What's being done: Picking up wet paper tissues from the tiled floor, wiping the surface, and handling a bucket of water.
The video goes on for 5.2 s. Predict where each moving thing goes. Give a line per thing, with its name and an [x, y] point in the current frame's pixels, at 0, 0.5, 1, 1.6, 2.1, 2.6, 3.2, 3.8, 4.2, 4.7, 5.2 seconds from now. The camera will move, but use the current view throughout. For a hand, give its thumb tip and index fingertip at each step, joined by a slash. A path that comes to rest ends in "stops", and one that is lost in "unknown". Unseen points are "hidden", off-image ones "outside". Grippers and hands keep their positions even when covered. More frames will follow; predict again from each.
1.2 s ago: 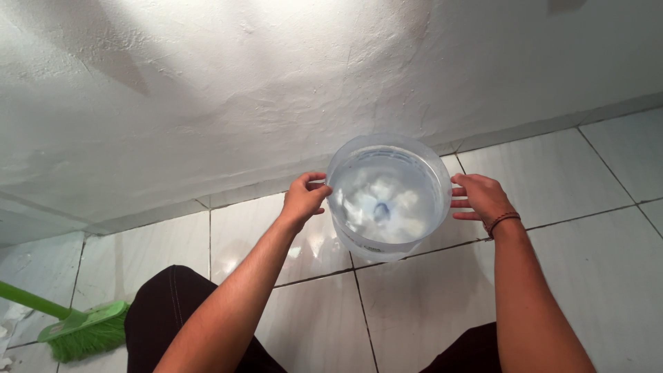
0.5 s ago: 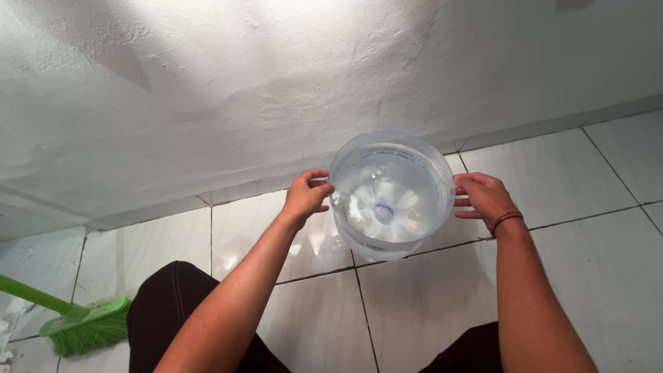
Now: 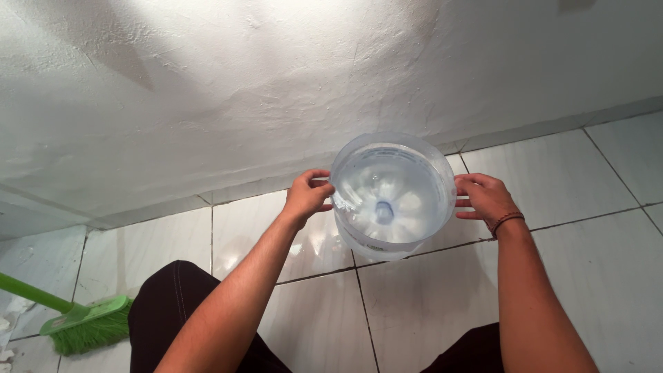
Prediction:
clear plastic bucket: [393, 195] [393, 195] [393, 195] [393, 195] [393, 195] [391, 196] [382, 201] [382, 205] [379, 210] [369, 221] [371, 188]
left hand: [332, 189]/[329, 174] [331, 189]/[328, 173] [332, 189]/[329, 174] [332, 188]/[328, 174] [332, 188]/[329, 173] [340, 204]/[332, 175] [327, 201]/[325, 182] [324, 206]/[328, 175] [320, 206]/[327, 176] [305, 212]/[319, 181] [288, 172]/[306, 135]
right hand: [458, 181]/[453, 182] [457, 184]/[454, 180] [457, 186]/[454, 180] [457, 188]/[455, 179] [458, 188]/[455, 179] [440, 207]/[446, 194] [431, 227]/[425, 212] [438, 222]/[429, 218] [437, 231]/[430, 219] [435, 244]/[426, 235] [466, 236]/[462, 210]

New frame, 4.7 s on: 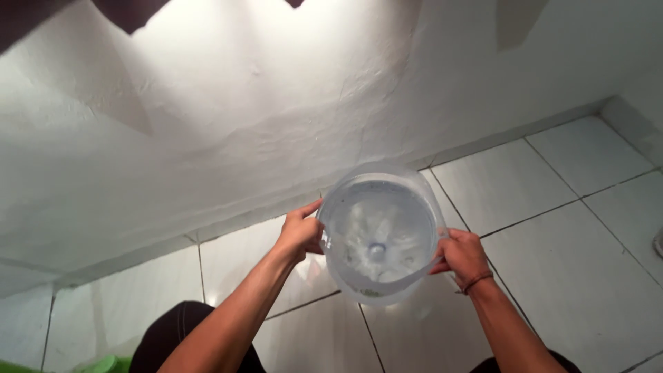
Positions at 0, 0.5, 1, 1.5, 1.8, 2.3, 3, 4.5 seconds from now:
clear plastic bucket: [380, 233] [393, 205] [579, 158] hidden hidden hidden hidden hidden
left hand: [316, 233]/[322, 201] [313, 196]/[320, 158] [291, 53]/outside unknown
right hand: [440, 247]/[430, 239] [480, 235]/[468, 212] outside unknown

